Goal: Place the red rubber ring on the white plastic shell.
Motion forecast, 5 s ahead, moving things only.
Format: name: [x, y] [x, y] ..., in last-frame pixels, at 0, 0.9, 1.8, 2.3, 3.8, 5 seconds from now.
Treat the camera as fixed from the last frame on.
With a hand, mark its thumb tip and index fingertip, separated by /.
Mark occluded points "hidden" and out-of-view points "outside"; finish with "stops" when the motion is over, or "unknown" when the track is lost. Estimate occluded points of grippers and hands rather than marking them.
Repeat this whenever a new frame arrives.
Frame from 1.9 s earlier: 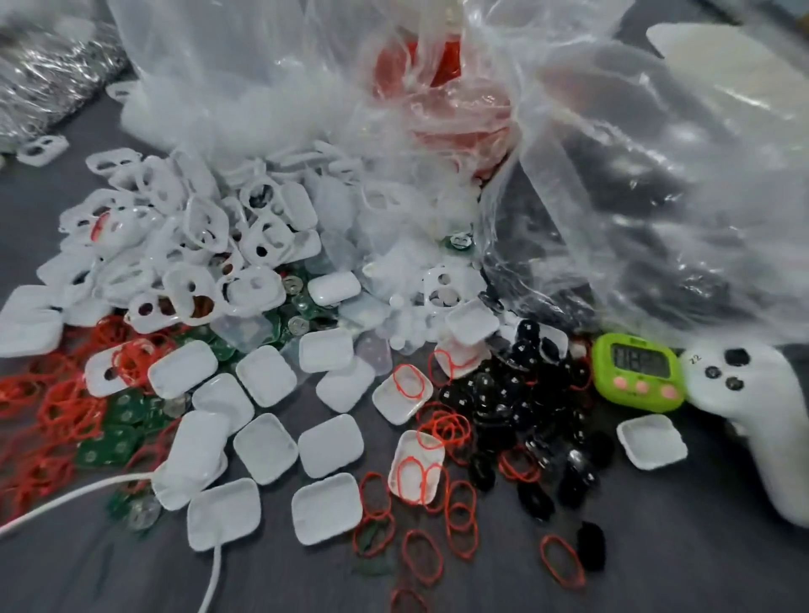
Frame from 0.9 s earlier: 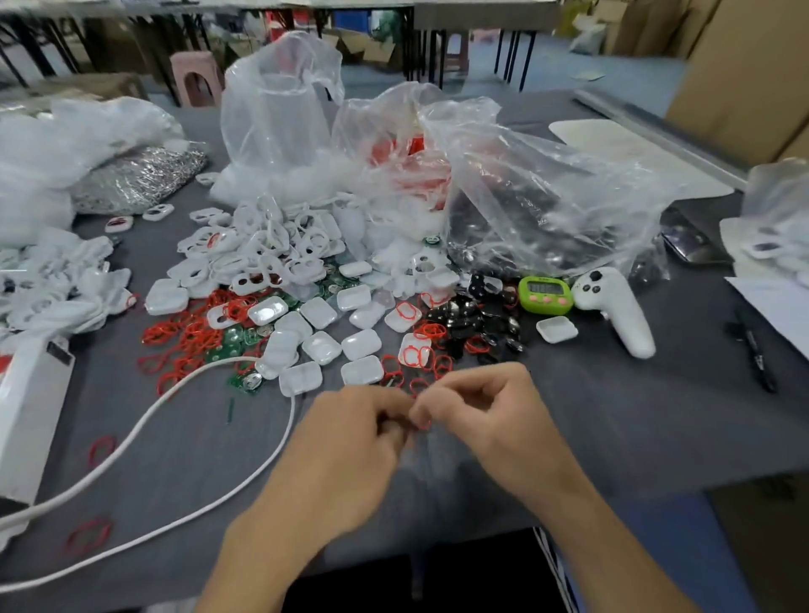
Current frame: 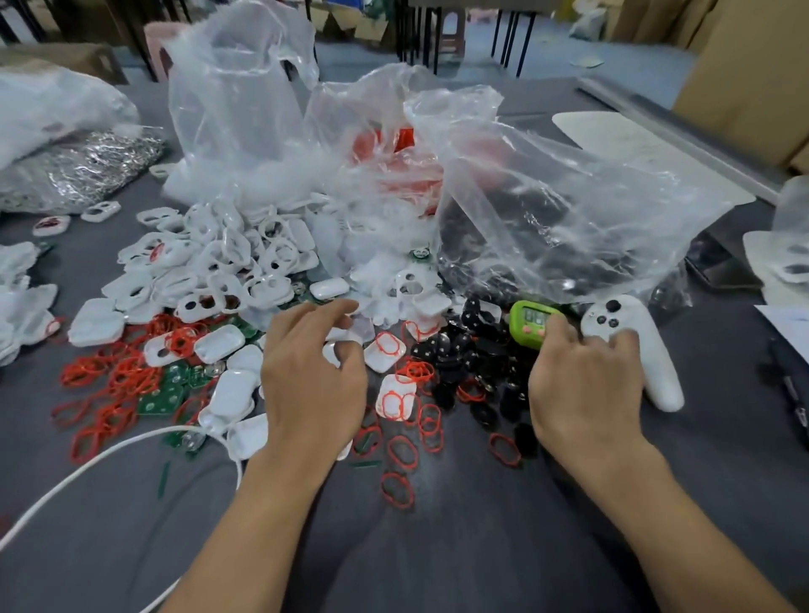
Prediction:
white plastic shell with holes: hidden hidden [327, 261] [294, 289] [363, 279] [362, 293]
red rubber ring: [388, 344] [388, 344] [388, 344] hidden hidden [367, 291]
left hand: [337, 347]/[354, 304] [323, 322]/[339, 310] [309, 254]/[322, 255] [300, 281]/[310, 284] [356, 275]/[378, 264] [368, 304]/[376, 277]
right hand: [560, 387]/[561, 346] [360, 298]/[345, 272] [322, 267]/[330, 263] [381, 356]/[391, 339] [368, 285]/[357, 262] [378, 299]/[368, 277]

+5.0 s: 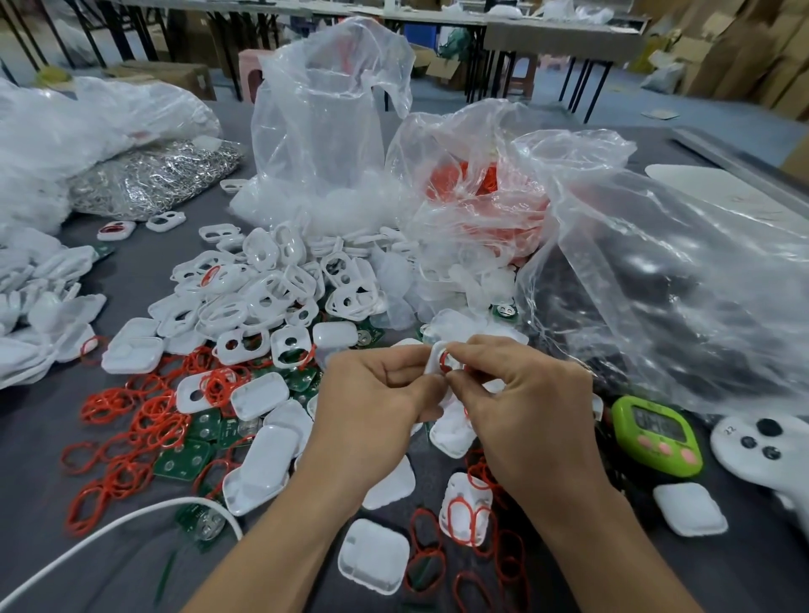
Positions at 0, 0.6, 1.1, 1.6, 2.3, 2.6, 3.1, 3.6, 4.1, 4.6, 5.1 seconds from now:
white plastic shell with holes: [437, 363] [427, 368] [435, 362] [429, 355] [428, 363] [441, 354] [445, 353] [433, 360] [418, 360] [426, 370] [420, 367]
red rubber ring: [444, 361] [443, 357] [442, 352] [440, 359] [437, 370] [452, 357] [453, 358] [442, 365] [427, 360] [433, 370] hidden
left hand: [443, 376]/[459, 347] [431, 348]/[441, 355] [431, 350]/[449, 337] [434, 361]/[452, 332] [431, 369]/[452, 345] [445, 367]/[464, 322] [445, 375]/[464, 323] [441, 384]/[454, 337] [435, 376]/[442, 331] [430, 384]/[451, 351] [429, 363]/[448, 349]
right hand: [455, 373]/[449, 345] [435, 376]/[430, 338] [443, 346]/[451, 350] [449, 361]/[435, 361] [431, 374]/[433, 368] [446, 353]/[455, 347] [450, 351]/[457, 348] [448, 360]/[452, 366] [444, 362]/[434, 353] [430, 373]/[449, 356] [423, 357]/[444, 348]

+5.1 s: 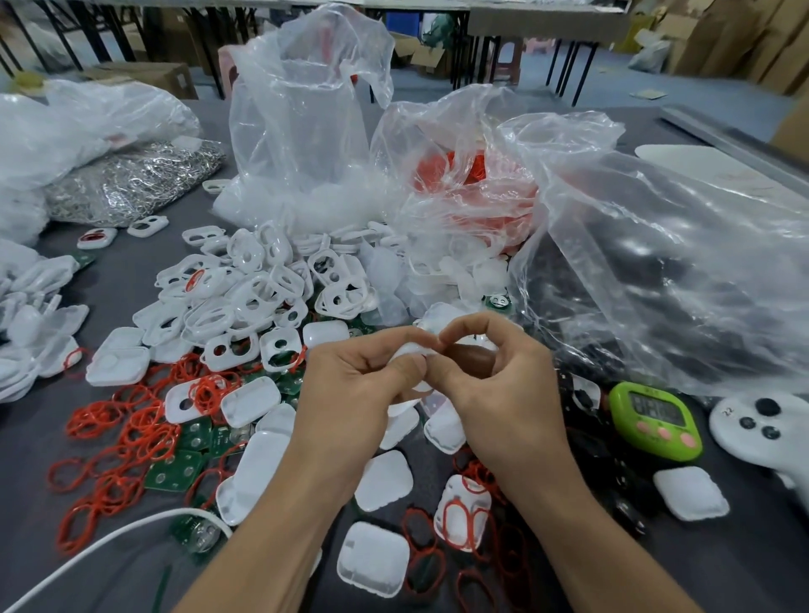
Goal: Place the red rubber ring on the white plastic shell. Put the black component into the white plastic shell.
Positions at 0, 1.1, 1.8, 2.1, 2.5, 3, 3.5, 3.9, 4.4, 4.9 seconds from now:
white plastic shell with holes: [412, 364] [373, 333] [411, 361] [421, 372] [416, 364] [421, 362] [429, 356] [430, 357] [437, 356] [455, 368]
red rubber ring: hidden [371, 317] [410, 348] [419, 360] hidden hidden hidden hidden hidden [454, 363]
black oval component: hidden hidden hidden [493, 352] [440, 358] [428, 360] [431, 355] [429, 354] [441, 357] [454, 360]
left hand: [422, 360]/[440, 345] [365, 316]/[384, 322] [419, 359]/[426, 358] [432, 367]/[445, 367] [429, 375]/[448, 344] [424, 370]/[445, 340] [431, 360]/[454, 341] [433, 356]/[466, 335] [407, 347]/[430, 331] [449, 352]/[427, 326]
right hand: [415, 353]/[436, 344] [451, 344]/[460, 362] [505, 437]/[496, 407] [503, 345]/[494, 338] [443, 357]/[444, 344] [438, 351]/[436, 347] [446, 347]/[438, 349] [439, 342]/[452, 350] [431, 361]/[432, 340] [465, 353]/[467, 338]

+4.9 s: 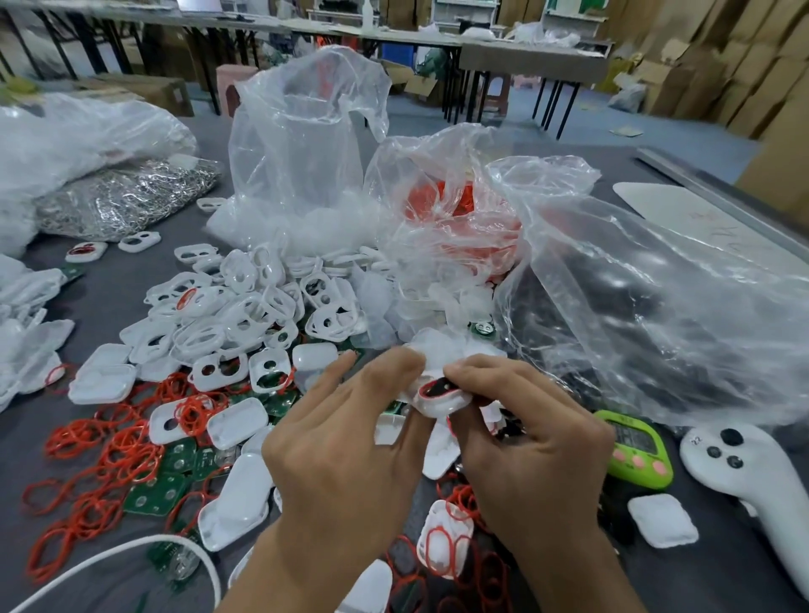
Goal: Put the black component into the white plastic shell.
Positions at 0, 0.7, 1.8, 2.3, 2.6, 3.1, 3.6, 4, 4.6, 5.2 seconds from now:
white plastic shell with holes: [441, 394] [436, 413] [428, 411] [421, 415] [395, 404] [390, 394] [388, 393] [391, 394] [400, 399] [399, 398]
black oval component: [440, 387] [437, 392] [427, 392] [420, 395] [397, 389] [392, 380] [391, 380] [392, 380] [402, 386] [400, 384]
clear plastic bag of black parts: [647, 303] [647, 303] [647, 303] [647, 303] [647, 303] [692, 318] [661, 334] stops
left hand: [435, 380]/[416, 353] [430, 385]/[445, 396] [422, 389]/[455, 380] [415, 397]/[454, 396] [396, 381]/[417, 383] [390, 378]/[418, 379] [388, 376]/[416, 382] [392, 376]/[417, 379] [400, 379]/[422, 385] [401, 381]/[416, 375]
right hand: [451, 380]/[452, 366] [430, 395]/[431, 407] [431, 387]/[427, 395] [427, 389]/[419, 396] [583, 301]/[592, 252] [628, 331]/[616, 334] [534, 361]/[512, 358] [546, 377]/[527, 376] [542, 384]/[530, 389] [429, 420]/[444, 404]

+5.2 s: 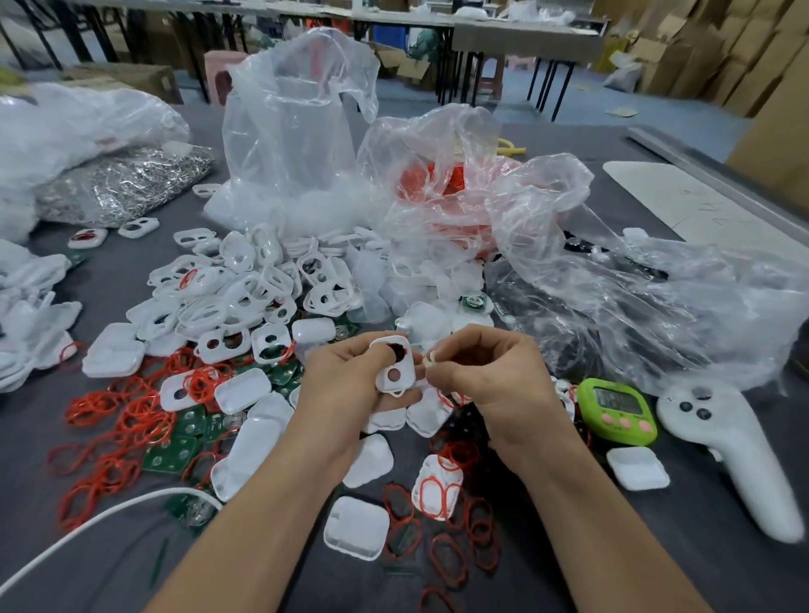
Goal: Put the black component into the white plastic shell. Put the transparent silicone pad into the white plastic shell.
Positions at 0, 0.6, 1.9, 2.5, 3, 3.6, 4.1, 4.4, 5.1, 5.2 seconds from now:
white plastic shell with holes: [393, 365] [404, 369] [423, 368] [411, 352] [365, 326] [365, 326] [396, 354] [404, 361] stops
red rubber ring: hidden hidden hidden [409, 342] [362, 318] [362, 318] hidden hidden hidden hidden
black oval component: [394, 353] [404, 358] [423, 355] [409, 339] [362, 315] [362, 315] [393, 340] [404, 348] stops
transparent silicone pad: hidden hidden hidden hidden hidden [435, 332] [414, 346] [403, 361] [405, 354] [403, 353]
small white round button: [429, 359] [442, 339] hidden [411, 362] [365, 338] [365, 338] hidden hidden hidden hidden
left hand: [395, 350]/[409, 344] [396, 358]/[421, 347] [417, 356]/[440, 340] [396, 337]/[428, 321] [352, 314]/[384, 299] [351, 315]/[377, 300] [389, 337]/[419, 321] [397, 343]/[428, 332] [392, 340]/[423, 325] [391, 337]/[421, 323]
right hand: [421, 383]/[434, 366] [431, 339]/[422, 329] [410, 377]/[443, 370] [481, 308]/[461, 314] [444, 350]/[429, 323] [438, 310]/[439, 308] [433, 324]/[434, 339] [399, 336]/[422, 358] [414, 322]/[445, 335] [425, 323]/[448, 328]

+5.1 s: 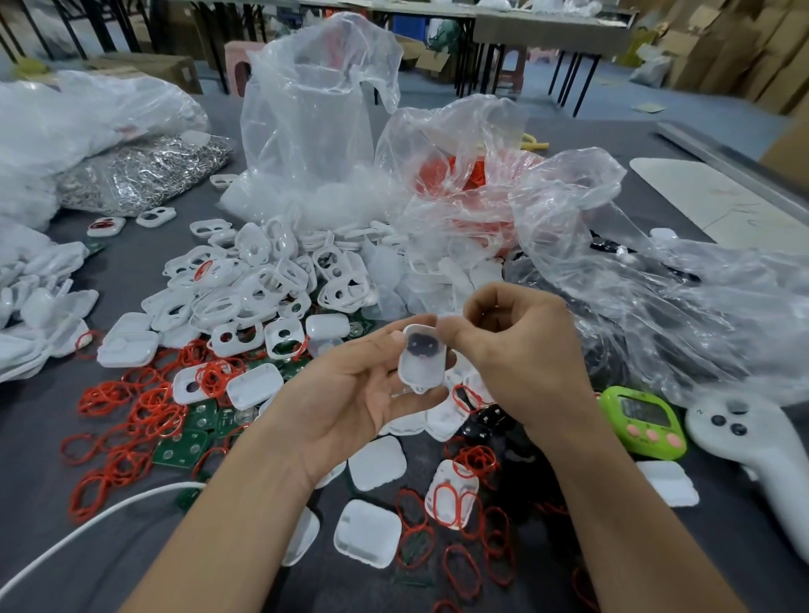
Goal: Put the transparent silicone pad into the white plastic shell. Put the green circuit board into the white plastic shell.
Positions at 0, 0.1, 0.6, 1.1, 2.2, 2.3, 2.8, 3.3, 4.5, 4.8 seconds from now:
white plastic shell with holes: [422, 358] [421, 356] [415, 351] [412, 346] [412, 345] [412, 344] [417, 350] [422, 362] [429, 371] [430, 369]
black oval component: [422, 344] [421, 342] [413, 337] [412, 333] [411, 334] [411, 331] [416, 338] [421, 347] hidden hidden
transparent silicone pad: [422, 355] [421, 353] [413, 348] [412, 343] [412, 343] [412, 342] [418, 347] [421, 358] [425, 375] [424, 376]
green circuit board: hidden hidden hidden hidden [492, 299] [489, 298] [469, 319] [446, 352] [443, 353] [440, 363]
left hand: [410, 340]/[442, 326] [409, 337]/[440, 323] [406, 331]/[434, 323] [403, 325]/[432, 318] [398, 327]/[430, 319] [399, 327]/[431, 320] [410, 334]/[435, 329] [418, 345]/[442, 330] [424, 343]/[455, 337] [423, 344]/[454, 340]
right hand: [433, 323]/[465, 336] [445, 323]/[468, 330] [413, 357]/[420, 347] [429, 332]/[434, 326] [504, 305]/[497, 288] [491, 305]/[492, 291] [468, 333]/[477, 319] [441, 377]/[440, 330] [457, 342]/[453, 328] [449, 348]/[442, 338]

